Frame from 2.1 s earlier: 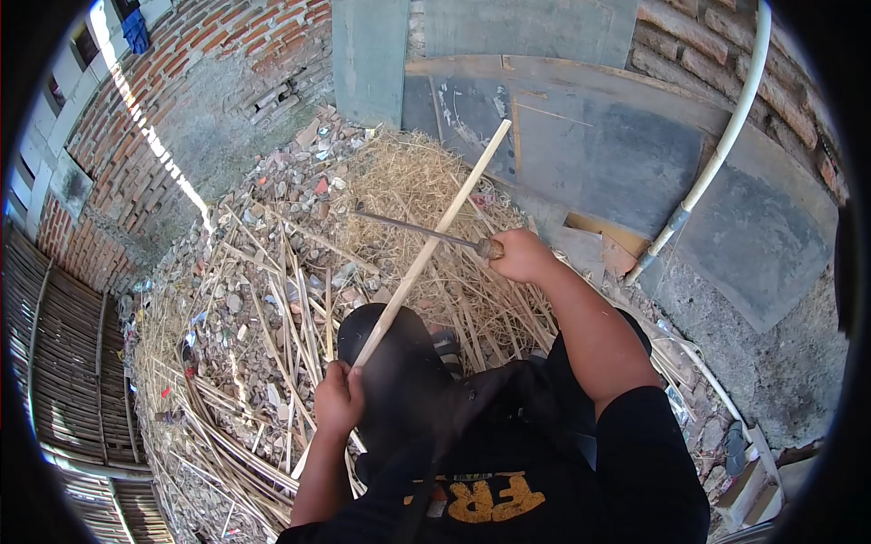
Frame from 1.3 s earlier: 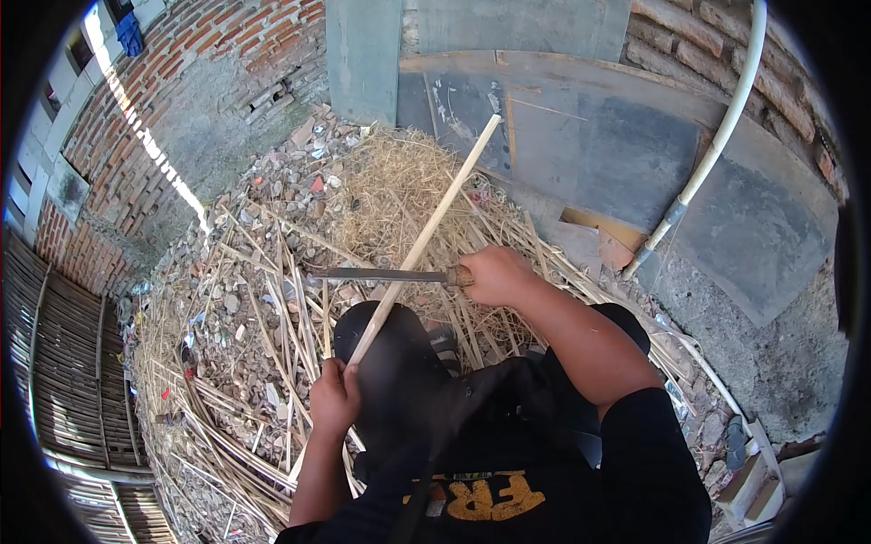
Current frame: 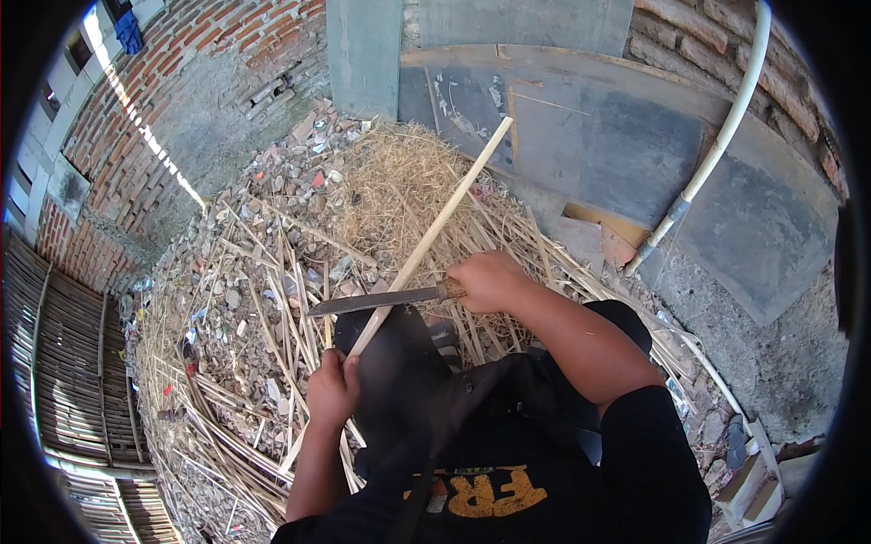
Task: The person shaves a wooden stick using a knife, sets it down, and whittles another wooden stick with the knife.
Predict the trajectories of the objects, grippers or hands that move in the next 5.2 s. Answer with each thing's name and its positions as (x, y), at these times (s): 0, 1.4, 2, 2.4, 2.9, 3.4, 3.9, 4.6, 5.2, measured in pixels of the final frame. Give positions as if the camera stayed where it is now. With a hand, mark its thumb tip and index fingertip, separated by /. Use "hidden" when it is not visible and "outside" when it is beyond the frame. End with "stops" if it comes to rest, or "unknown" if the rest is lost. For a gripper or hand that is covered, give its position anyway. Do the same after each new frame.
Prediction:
long knife with wooden handle: (392, 298) (403, 268) (399, 269) (412, 248) (401, 268) (410, 245) (415, 243) (398, 259) (418, 238)
right hand: (470, 296)/(466, 287) (477, 276)/(475, 267) (470, 275)/(469, 266) (484, 271)/(480, 264) (473, 275)/(471, 266) (482, 271)/(478, 260) (485, 267)/(484, 259) (475, 279)/(472, 269) (490, 262)/(488, 253)

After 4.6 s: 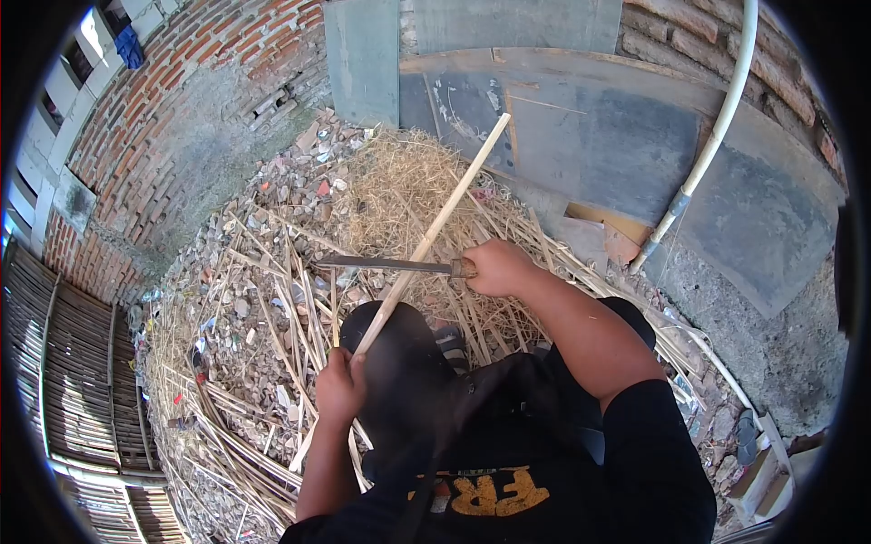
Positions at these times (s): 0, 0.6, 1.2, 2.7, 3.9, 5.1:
long knife with wooden handle: (400, 264) (419, 243) (413, 240) (423, 230) (403, 264) (402, 269)
right hand: (477, 281)/(474, 272) (491, 264)/(489, 255) (481, 266)/(480, 258) (486, 262)/(487, 252) (480, 276)/(479, 267) (479, 276)/(478, 268)

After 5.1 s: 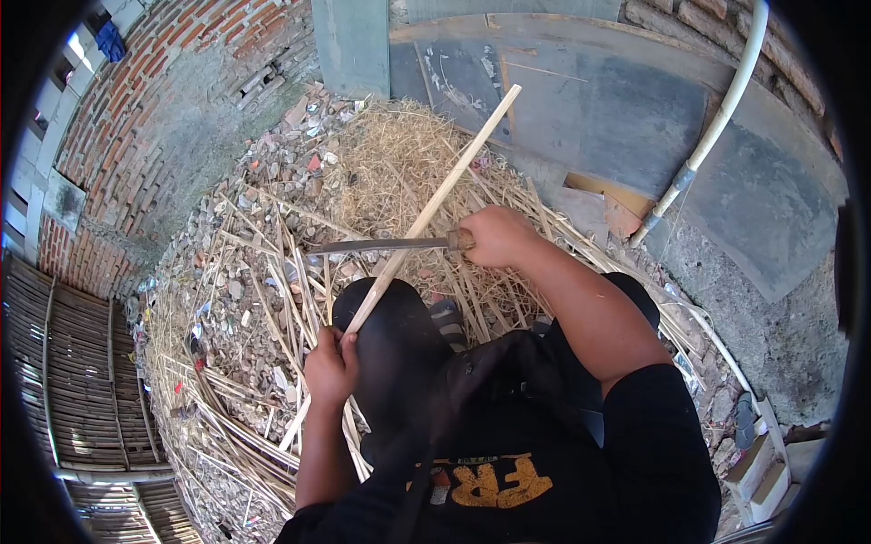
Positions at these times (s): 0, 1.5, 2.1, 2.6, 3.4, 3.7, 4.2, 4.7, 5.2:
long knife with wooden handle: (393, 243) (395, 233) (397, 231) (398, 231) (398, 231) (398, 230) (398, 229) (402, 223) (399, 233)

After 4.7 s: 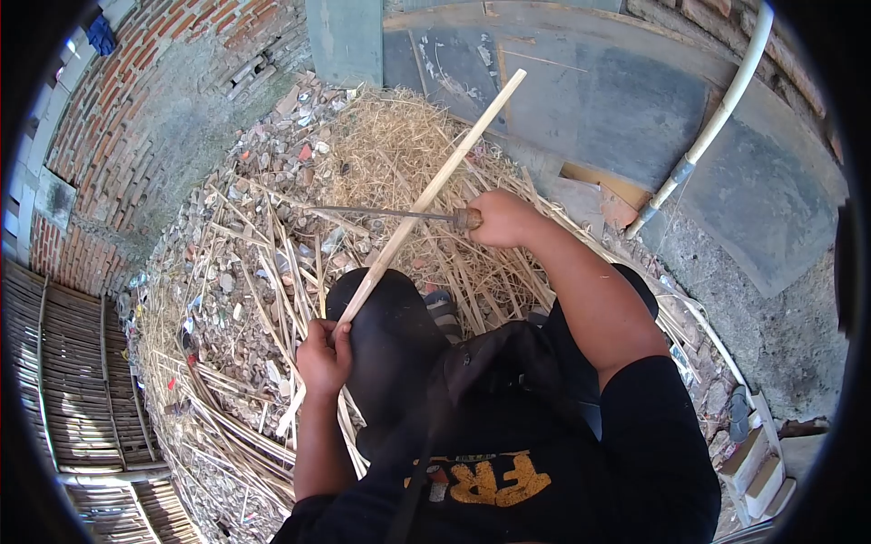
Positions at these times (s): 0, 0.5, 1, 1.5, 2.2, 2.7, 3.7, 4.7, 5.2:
long pale wooden stick: (392, 245) (384, 251) (389, 263) (390, 264) (389, 264) (388, 262) (396, 245) (394, 254) (390, 255)
long knife with wooden handle: (397, 212) (394, 222) (434, 179) (474, 168) (448, 158) (448, 159) (389, 234) (446, 157) (439, 153)
right hand: (480, 234)/(476, 226) (473, 236)/(469, 228) (493, 214)/(494, 205) (500, 204)/(498, 196) (493, 200)/(496, 191) (490, 202)/(494, 197) (475, 232)/(475, 224) (503, 198)/(511, 187) (502, 193)/(506, 178)

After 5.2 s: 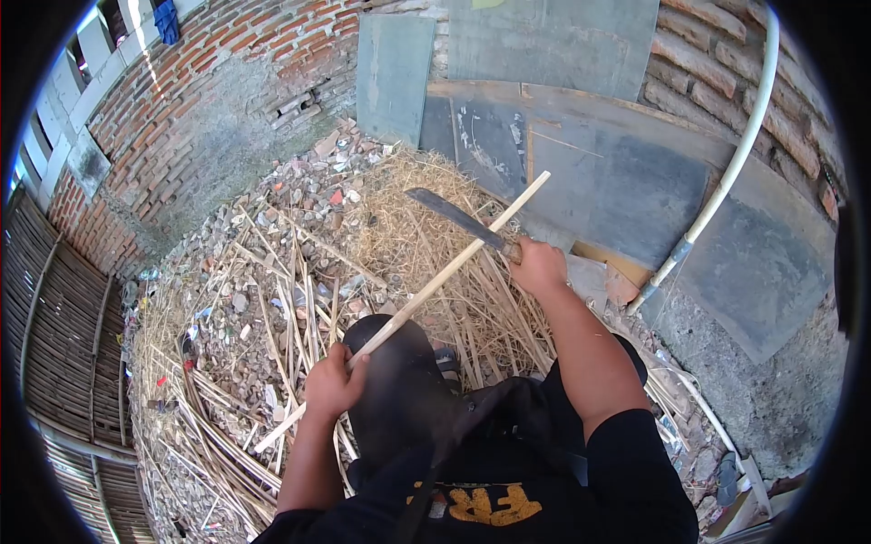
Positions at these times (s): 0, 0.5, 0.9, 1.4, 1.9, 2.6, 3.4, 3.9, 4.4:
long knife with wooden handle: (467, 222) (469, 223) (467, 221) (468, 220) (446, 241) (424, 283) (430, 269) (431, 279) (421, 292)
left hand: (364, 358)/(346, 359) (365, 357)/(347, 360) (366, 357)/(347, 360) (365, 356)/(348, 359) (367, 370)/(351, 376) (368, 371)/(351, 377) (366, 375)/(349, 376) (363, 387)/(347, 393) (364, 381)/(349, 393)
right hand: (516, 264)/(521, 250) (517, 264)/(524, 253) (517, 265)/(522, 255) (516, 264)/(523, 250) (501, 280)/(506, 269) (488, 302)/(495, 290) (487, 299)/(486, 287) (494, 303)/(493, 289) (483, 311)/(482, 299)

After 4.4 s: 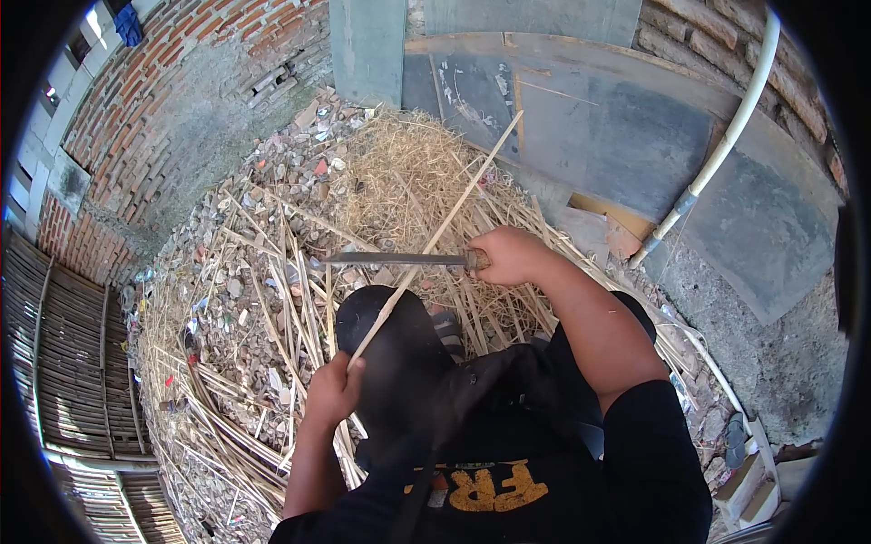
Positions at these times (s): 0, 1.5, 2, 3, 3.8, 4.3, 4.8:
long knife with wooden handle: (411, 258) (407, 269) (410, 252) (425, 221) (402, 263) (421, 219) (428, 215)
right hand: (480, 274)/(478, 261) (479, 273)/(477, 259) (485, 270)/(480, 260) (480, 262)/(482, 253) (478, 276)/(475, 265) (485, 258)/(482, 248) (487, 255)/(483, 243)

